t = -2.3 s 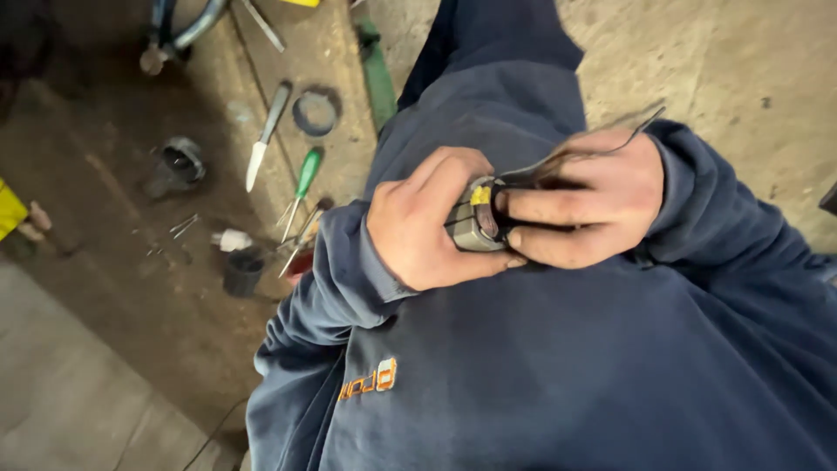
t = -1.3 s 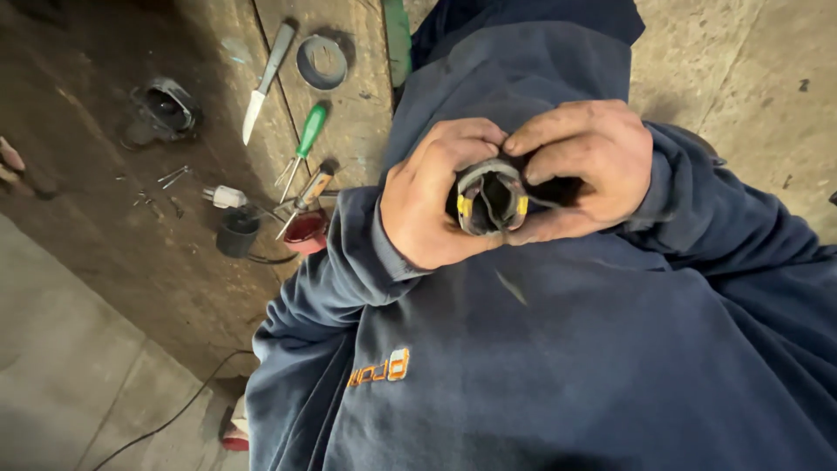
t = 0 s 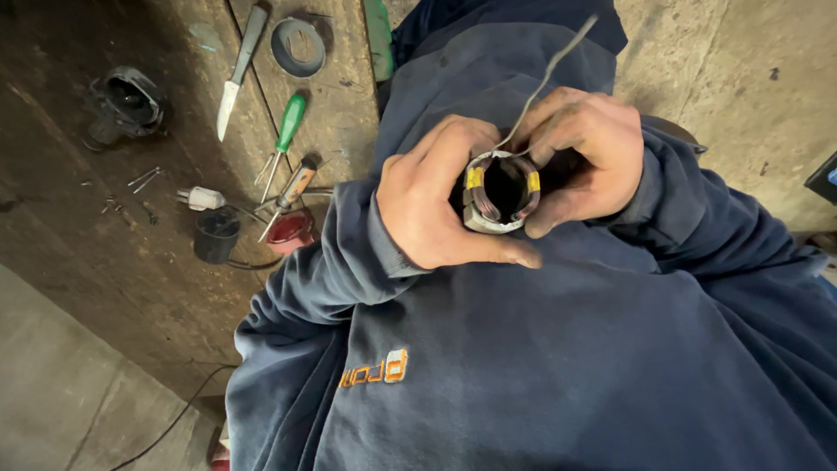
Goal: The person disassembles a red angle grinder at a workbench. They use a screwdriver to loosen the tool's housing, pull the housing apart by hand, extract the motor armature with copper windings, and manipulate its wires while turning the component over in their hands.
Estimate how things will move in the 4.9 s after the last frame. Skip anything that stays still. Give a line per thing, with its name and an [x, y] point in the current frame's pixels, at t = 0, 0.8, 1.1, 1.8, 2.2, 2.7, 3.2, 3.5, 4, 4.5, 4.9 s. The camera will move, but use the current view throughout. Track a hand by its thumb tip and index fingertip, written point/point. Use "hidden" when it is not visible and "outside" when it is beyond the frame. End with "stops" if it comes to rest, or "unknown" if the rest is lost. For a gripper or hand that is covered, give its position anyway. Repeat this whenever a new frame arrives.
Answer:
cylindrical motor stator with copper windings and lead wires: [500, 191] [503, 223] [507, 223] [497, 209] [495, 202] [495, 194] [492, 187] [491, 176] [461, 188] [466, 201] [469, 204]
left hand: [528, 266]/[498, 145] [520, 230]/[480, 172] [491, 213]/[478, 184] [540, 249]/[478, 159] [530, 256]/[485, 151] [531, 256]/[493, 146] [528, 254]/[488, 144] [524, 244]/[487, 134] [481, 242]/[460, 142] [490, 212]/[444, 158] [496, 211]/[447, 159]
right hand: [532, 237]/[540, 152] [540, 237]/[537, 183] [527, 205]/[536, 187] [530, 209]/[542, 181] [524, 224]/[534, 187] [532, 249]/[538, 187] [530, 242]/[533, 180] [522, 225]/[533, 172] [503, 214]/[517, 177] [503, 217]/[503, 199] [508, 216]/[508, 202]

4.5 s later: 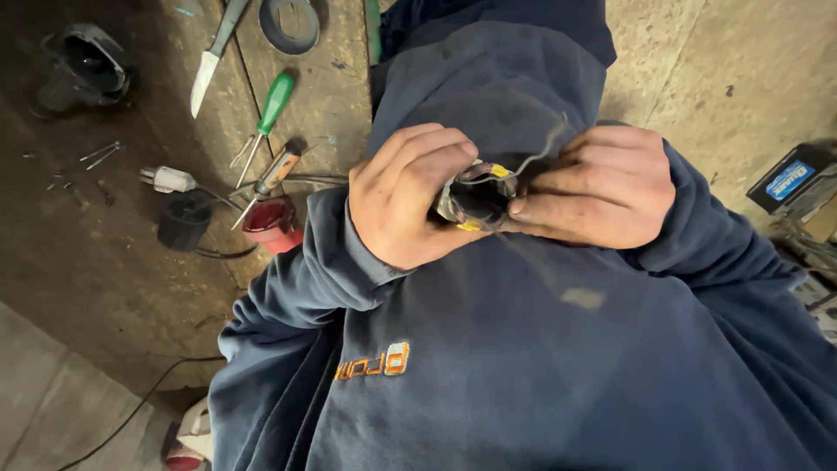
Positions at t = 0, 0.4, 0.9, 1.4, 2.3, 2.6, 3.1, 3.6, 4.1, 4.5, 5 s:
left hand: [497, 210]/[462, 151] [504, 209]/[466, 153] [498, 203]/[465, 153] [495, 205]/[466, 154] [501, 209]/[466, 150] [499, 208]/[462, 151] [494, 219]/[464, 145] [510, 227]/[470, 142] [505, 222]/[470, 145] [503, 219]/[460, 145] [499, 217]/[457, 142]
right hand: [509, 215]/[515, 197] [514, 214]/[520, 200] [509, 220]/[519, 198] [499, 219]/[522, 195] [507, 215]/[519, 195] [503, 219]/[514, 193] [503, 214]/[523, 195] [513, 218]/[531, 204] [505, 213]/[524, 194] [502, 207]/[512, 187] [508, 212]/[514, 196]

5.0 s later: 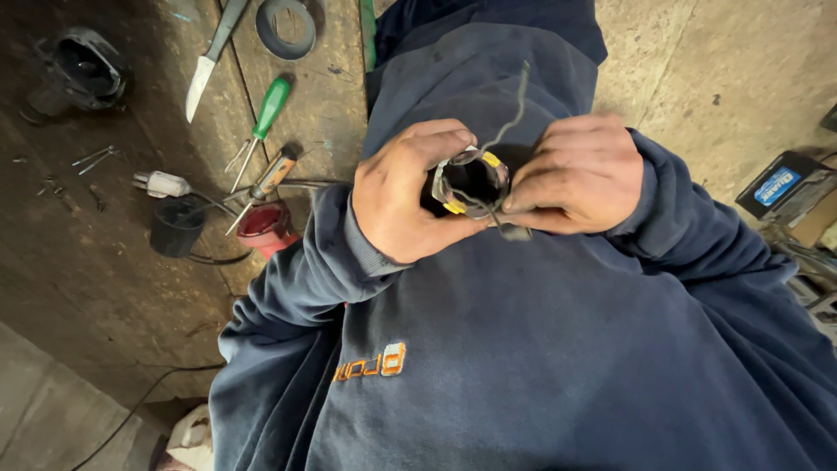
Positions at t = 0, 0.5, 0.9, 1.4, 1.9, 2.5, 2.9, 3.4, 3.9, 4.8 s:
cylindrical motor stator with copper windings and lead wires: [469, 183] [475, 207] [477, 211] [473, 207] [473, 204] [472, 200] [470, 202] [467, 199] [468, 185] [487, 216]
left hand: [497, 216]/[456, 139] [497, 217]/[468, 165] [500, 220]/[471, 172] [495, 221]/[465, 167] [500, 224]/[468, 157] [497, 222]/[464, 155] [508, 231]/[463, 155] [492, 254]/[457, 155] [489, 257]/[458, 142] [488, 263]/[504, 171]
right hand: [506, 210]/[512, 194] [519, 226]/[528, 215] [518, 232]/[523, 230] [511, 230]/[508, 214] [516, 228]/[509, 231] [511, 221]/[494, 228] [497, 228]/[522, 221] [493, 230]/[509, 211] [492, 216]/[512, 195] [501, 188]/[503, 165]

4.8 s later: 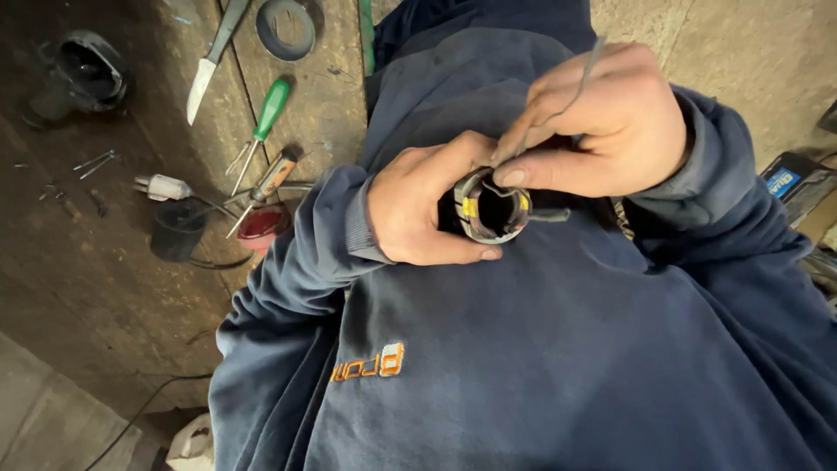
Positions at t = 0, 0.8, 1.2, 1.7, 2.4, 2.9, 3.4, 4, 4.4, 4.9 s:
cylindrical motor stator with copper windings and lead wires: [490, 205] [496, 204] [475, 185] [483, 182] [478, 177] [496, 189] [500, 189] [502, 189] [506, 198] [501, 192]
left hand: [492, 253]/[506, 160] [491, 251]/[517, 170] [472, 234]/[506, 156] [471, 238]/[514, 159] [468, 226]/[507, 149] [485, 239]/[524, 171] [491, 239]/[523, 159] [489, 205]/[527, 161] [499, 224]/[528, 181] [494, 222]/[523, 181]
right hand: [504, 175]/[506, 152] [558, 59]/[564, 64] [514, 120]/[522, 112] [579, 60]/[566, 66] [599, 9]/[554, 40] [533, 112]/[540, 107] [655, 6]/[617, 43] [508, 169]/[502, 132] [540, 87]/[551, 86] [582, 32]/[568, 51]

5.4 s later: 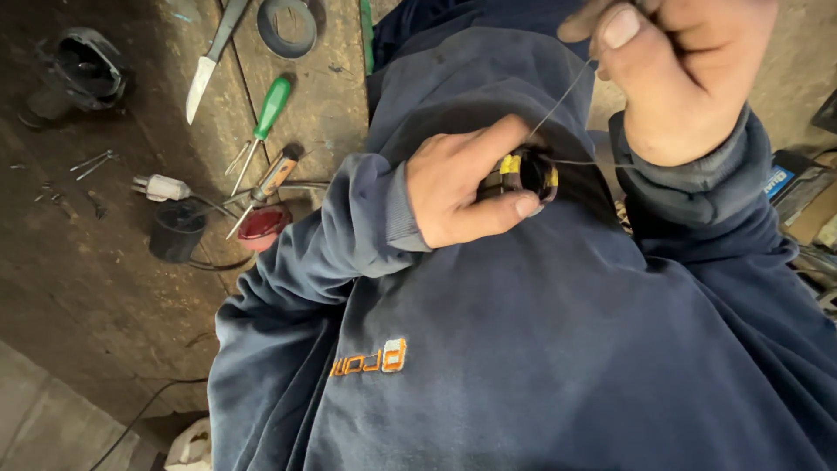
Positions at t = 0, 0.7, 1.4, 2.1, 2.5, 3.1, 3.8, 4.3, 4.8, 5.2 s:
cylindrical motor stator with copper windings and lead wires: [524, 178] [524, 174] [533, 174] [501, 150] [512, 162] [503, 159] [497, 183] [499, 187] [492, 172] [485, 164]
left hand: [531, 209]/[538, 149] [524, 207]/[542, 149] [536, 214]/[545, 156] [511, 167]/[519, 127] [520, 199]/[531, 143] [511, 202]/[528, 148] [525, 218]/[531, 145] [527, 223]/[532, 152] [527, 224]/[521, 132] [522, 219]/[513, 122]
right hand: [634, 33]/[600, 48] [541, 87]/[542, 74] [618, 11]/[630, 14] [528, 116]/[537, 103] [567, 64]/[580, 67] outside/[599, 9] [548, 131]/[521, 102] [532, 191]/[492, 93] [522, 166]/[490, 101] [525, 154]/[488, 107]

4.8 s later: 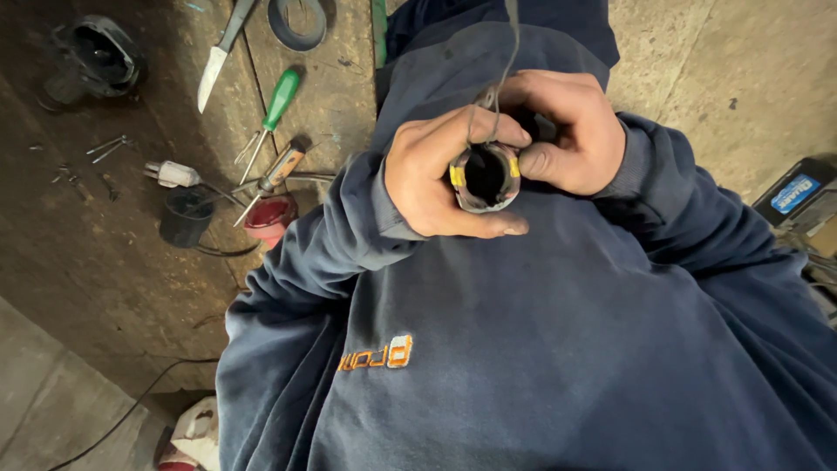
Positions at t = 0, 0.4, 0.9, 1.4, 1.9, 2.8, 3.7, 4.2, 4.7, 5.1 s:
cylindrical motor stator with copper windings and lead wires: [485, 178] [479, 169] [477, 165] [475, 165] [475, 167] [474, 200] [484, 177] [490, 173] stops
left hand: [518, 231]/[514, 139] [514, 226]/[508, 128] [511, 223]/[507, 123] [509, 222]/[505, 126] [509, 225]/[507, 125] [505, 250]/[509, 163] [501, 238]/[524, 129] [499, 225]/[521, 114] [501, 228]/[517, 148] [500, 226]/[526, 138]
right hand: [515, 173]/[488, 105] [517, 162]/[486, 112] [520, 158]/[481, 105] [519, 160]/[480, 106] [515, 160]/[480, 106] [504, 196]/[479, 111] [557, 137]/[530, 89] [516, 130]/[520, 117] stops

